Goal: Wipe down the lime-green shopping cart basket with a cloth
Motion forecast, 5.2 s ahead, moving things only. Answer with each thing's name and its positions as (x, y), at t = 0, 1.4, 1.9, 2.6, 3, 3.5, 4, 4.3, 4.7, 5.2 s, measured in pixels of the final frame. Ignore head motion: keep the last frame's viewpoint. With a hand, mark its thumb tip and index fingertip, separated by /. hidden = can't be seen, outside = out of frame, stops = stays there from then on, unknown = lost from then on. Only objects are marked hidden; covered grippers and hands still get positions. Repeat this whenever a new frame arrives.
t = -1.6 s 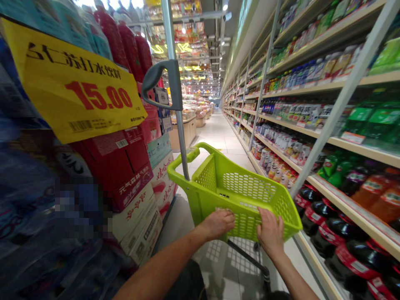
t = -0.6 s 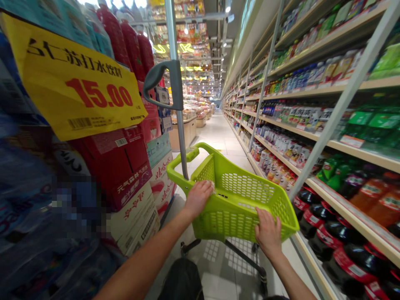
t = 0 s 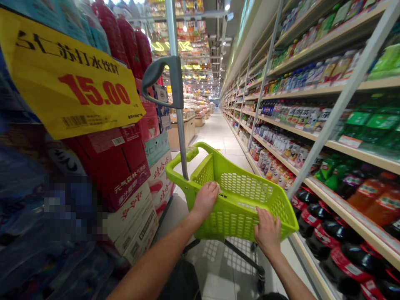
lime-green shopping cart: (231, 198) (231, 198) (237, 193) (239, 185) (239, 186) (235, 179) (233, 181) (228, 181) stops
small white cloth: (215, 185) (251, 207) (242, 195) (247, 117) (233, 167) (241, 189) (248, 189) (245, 191) (253, 185) (244, 182)
left hand: (217, 193)/(221, 188) (209, 193)/(208, 192) (225, 196)/(229, 192) (213, 189)/(216, 179) (220, 192)/(224, 181) (224, 190)/(226, 180) (227, 193)/(225, 179) (238, 197)/(233, 183) (225, 182)/(222, 172) (230, 188)/(230, 177)
right hand: (260, 223)/(256, 208) (258, 216)/(250, 205) (247, 202)/(241, 190) (245, 130)/(242, 112) (238, 177)/(228, 172) (243, 197)/(238, 185) (249, 194)/(243, 182) (248, 198)/(240, 184) (255, 191)/(247, 178) (250, 189)/(242, 174)

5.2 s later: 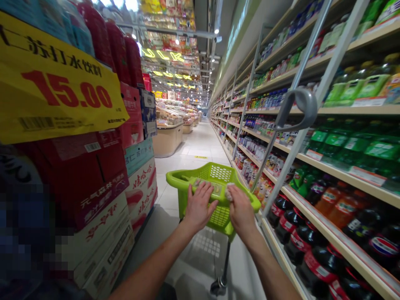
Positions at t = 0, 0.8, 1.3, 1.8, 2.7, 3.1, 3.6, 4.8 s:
small white cloth: (229, 193) (191, 181) (185, 180) (193, 180) (198, 179) (220, 192) (228, 191) (191, 184)
left hand: (215, 200)/(216, 188) (192, 184)/(194, 177) (185, 183)/(187, 176) (191, 183)/(193, 176) (198, 184)/(201, 177) (220, 198)/(225, 189) (226, 198)/(231, 191) (190, 189)/(195, 181)
right hand: (235, 200)/(227, 185) (236, 199)/(236, 183) (243, 203)/(242, 190) (244, 205)/(243, 190) (243, 206)/(242, 191) (244, 205)/(244, 190) (257, 204)/(254, 191) (245, 198)/(240, 193)

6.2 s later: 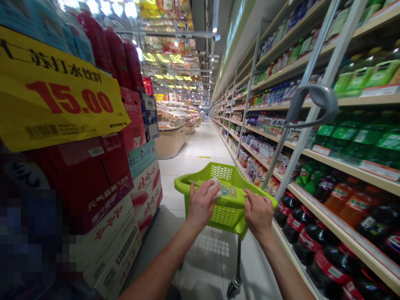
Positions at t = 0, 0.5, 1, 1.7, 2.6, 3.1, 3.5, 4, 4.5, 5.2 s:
small white cloth: (216, 186) (191, 182) (220, 185) (241, 193) (230, 189) (264, 196) (250, 195) (266, 198) (263, 194) (246, 191)
left hand: (214, 196)/(220, 189) (189, 189)/(195, 182) (221, 193)/(226, 187) (240, 203)/(246, 199) (231, 202)/(229, 178) (220, 206)/(215, 186) (218, 205)/(214, 185) (216, 206)/(213, 185) (216, 204)/(212, 185) (220, 206)/(215, 185)
right hand: (248, 199)/(243, 190) (250, 200)/(246, 190) (252, 200)/(248, 190) (249, 200)/(245, 187) (230, 195)/(230, 178) (265, 198)/(260, 192) (254, 204)/(249, 194) (266, 204)/(264, 197) (264, 199)/(259, 193) (247, 203)/(242, 195)

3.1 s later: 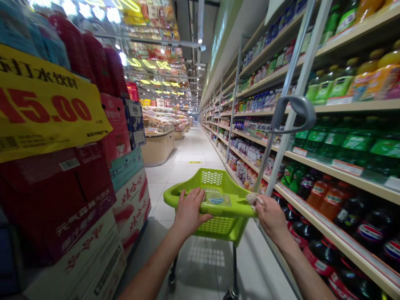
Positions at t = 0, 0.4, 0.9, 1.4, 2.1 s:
small white cloth: (252, 199) (239, 200) (255, 201) (251, 197) (235, 196)
right hand: (254, 201)/(249, 195) (244, 208)/(239, 199) (255, 207)/(252, 200) (253, 202)/(248, 197) (237, 208)/(232, 201)

